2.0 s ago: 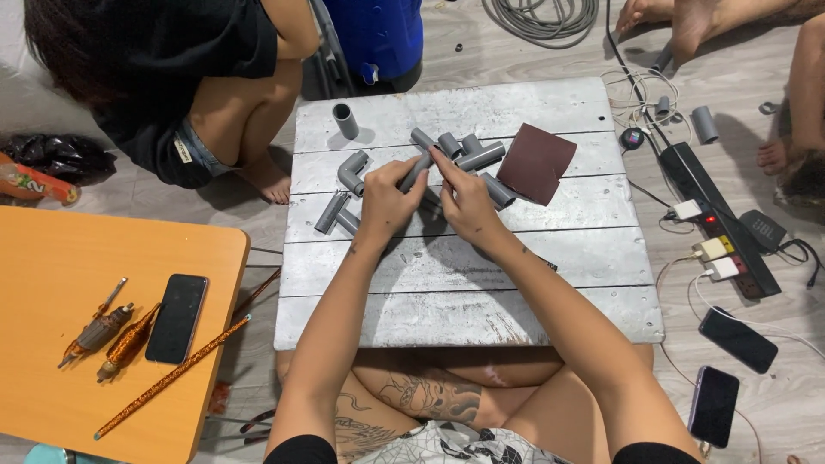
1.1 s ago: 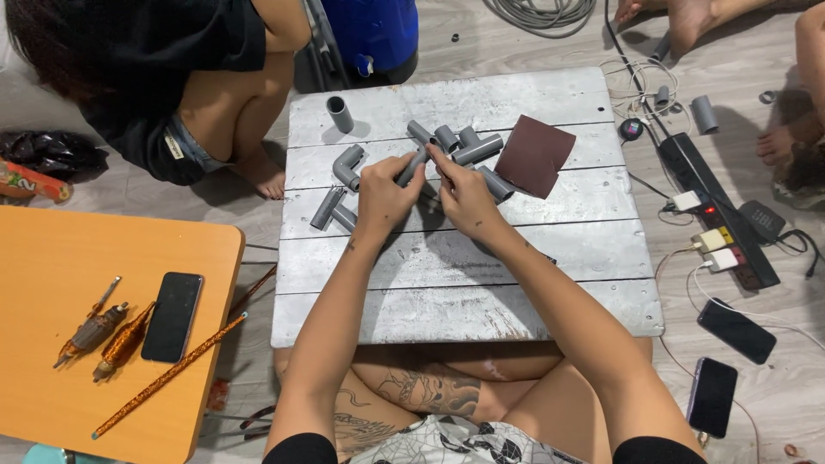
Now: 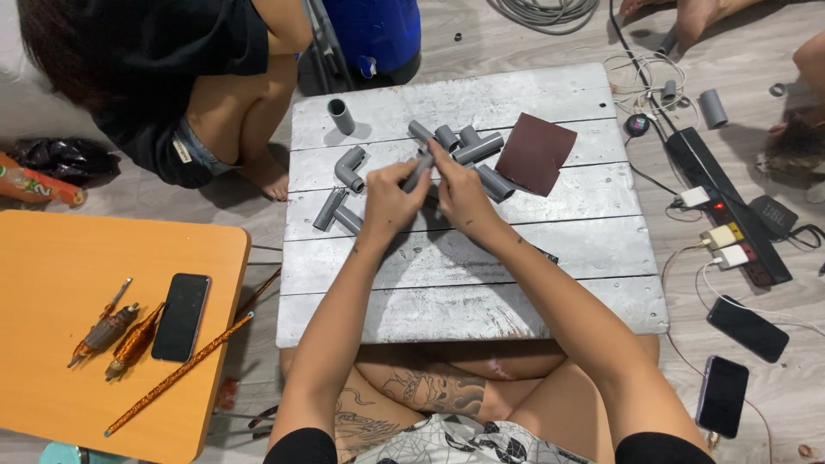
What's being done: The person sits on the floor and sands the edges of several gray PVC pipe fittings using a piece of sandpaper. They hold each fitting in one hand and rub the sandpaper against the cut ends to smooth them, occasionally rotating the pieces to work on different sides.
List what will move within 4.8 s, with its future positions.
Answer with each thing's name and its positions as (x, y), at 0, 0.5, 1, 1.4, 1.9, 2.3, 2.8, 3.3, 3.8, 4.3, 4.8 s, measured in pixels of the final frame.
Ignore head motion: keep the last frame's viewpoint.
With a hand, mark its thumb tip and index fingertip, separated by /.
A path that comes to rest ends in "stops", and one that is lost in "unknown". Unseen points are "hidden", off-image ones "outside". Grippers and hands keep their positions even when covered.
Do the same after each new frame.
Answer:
short gray PVC pipe: (416, 173) (410, 164) (425, 177) (413, 158) (424, 166) (416, 167) (410, 155) (384, 148) (405, 159) stops
small folded maroon sandpaper: (431, 143) (429, 140) (440, 145) (463, 159) (460, 159) (481, 129) (429, 141) (430, 140) (434, 139) (426, 144) (422, 143)
left hand: (429, 171)/(425, 161) (421, 163)/(419, 150) (442, 176)/(438, 164) (428, 162)/(418, 138) (439, 172)/(428, 135) (435, 172)/(421, 141) (413, 153)/(413, 140) (380, 141)/(388, 132) (418, 160)/(409, 151) stops
right hand: (447, 176)/(430, 136) (446, 173)/(425, 132) (455, 158)/(432, 132) (477, 163)/(470, 154) (464, 159)/(500, 156) (487, 141)/(501, 124) (444, 164)/(429, 130) (448, 160)/(433, 129) (452, 155)/(434, 124) (442, 164)/(422, 133) (444, 167)/(419, 135)

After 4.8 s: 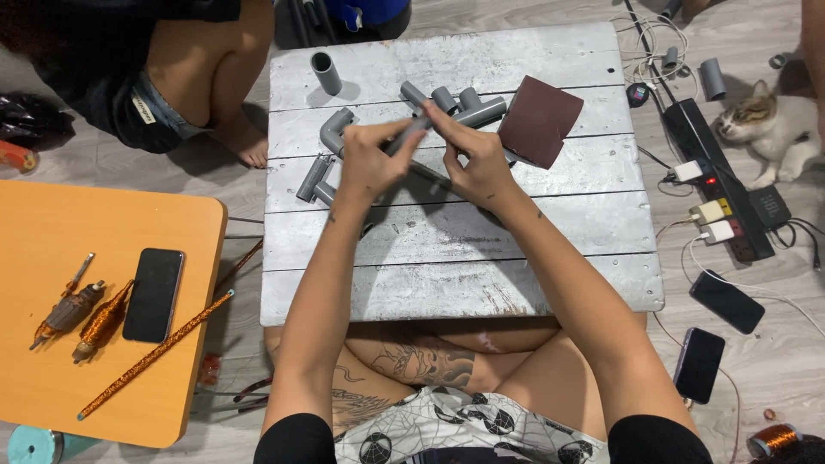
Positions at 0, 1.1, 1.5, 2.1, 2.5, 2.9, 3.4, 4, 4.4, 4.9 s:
left hand: (424, 130)/(417, 120) (414, 136)/(416, 131) (398, 119)/(424, 121) (424, 137)/(433, 149) (426, 138)/(433, 133) (422, 136)/(427, 124) stops

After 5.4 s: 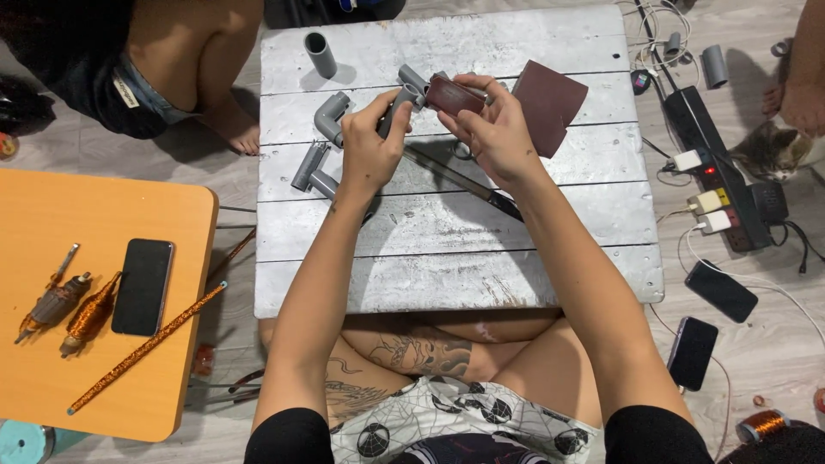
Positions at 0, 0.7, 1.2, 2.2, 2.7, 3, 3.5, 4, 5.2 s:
short gray PVC pipe: (396, 111) (386, 105) (374, 110) (416, 116) (418, 122) (417, 125) (413, 120) (411, 119) (422, 126)
small folded maroon sandpaper: (454, 97) (433, 106) (468, 87) (443, 94) (432, 99) (432, 97) stops
left hand: (409, 106)/(409, 92) (411, 108)/(408, 97) (407, 102)/(405, 104) (419, 117)/(434, 123) (424, 122)/(437, 120) (430, 125)/(434, 112) (423, 118)/(428, 114) (423, 116)/(424, 111) (433, 124)/(435, 121)
right hand: (460, 119)/(457, 80) (463, 124)/(441, 105) (478, 94)/(483, 88) (453, 113)/(444, 80) (449, 130)/(435, 95) (452, 131)/(435, 95) (449, 128)/(432, 94) (449, 127)/(429, 91) (457, 134)/(438, 91)

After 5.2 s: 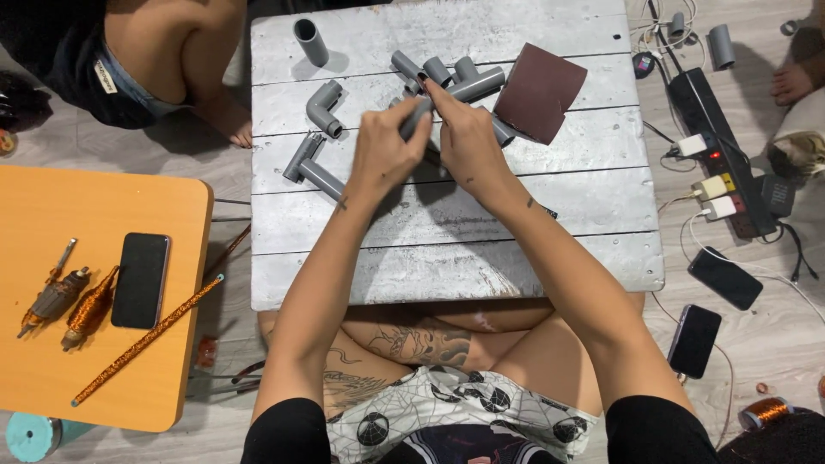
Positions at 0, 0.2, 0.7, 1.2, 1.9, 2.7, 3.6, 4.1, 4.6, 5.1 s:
short gray PVC pipe: (415, 117) (420, 121) (426, 122) (428, 124) (410, 102) (409, 110) (411, 108) (405, 100) (404, 104) (398, 101)
small folded maroon sandpaper: (424, 82) (427, 83) (428, 81) (427, 81) (481, 73) (446, 101) (426, 78) (426, 76) (425, 78) (438, 75)
left hand: (426, 115)/(429, 113) (430, 120)/(434, 115) (435, 125)/(436, 120) (436, 126)/(438, 123) (424, 111)/(422, 89) (419, 120)/(427, 102) (428, 111)/(427, 88) (420, 101)/(420, 83) (419, 104)/(419, 85) (408, 103)/(404, 84)
right hand: (451, 125)/(431, 82) (449, 120)/(432, 80) (447, 121)/(432, 81) (446, 122)/(432, 83) (494, 82)/(484, 66) (466, 102)/(488, 96) (443, 122)/(430, 67) (448, 125)/(426, 71) (453, 117)/(423, 71) (459, 108)/(440, 56)

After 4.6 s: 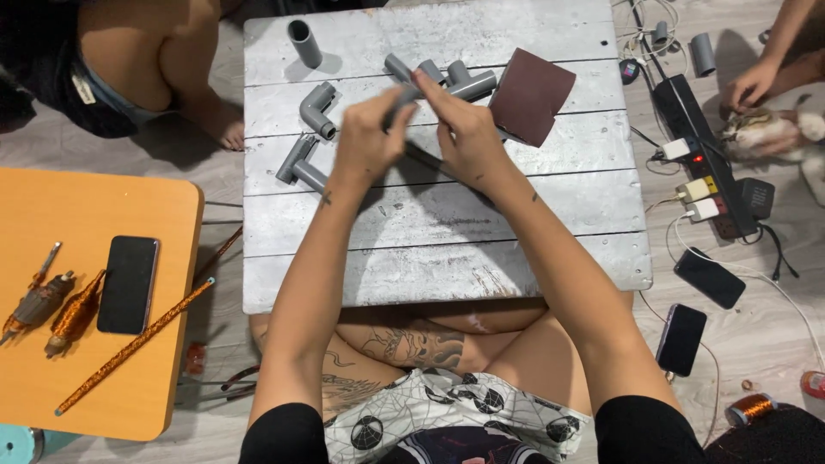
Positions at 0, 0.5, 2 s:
short gray PVC pipe: (398, 104) (393, 102) (414, 121)
left hand: (413, 105)/(414, 86) (403, 104)/(398, 84) (421, 126)/(428, 114)
right hand: (448, 117)/(417, 72) (454, 108)/(434, 57) (433, 120)/(417, 71)

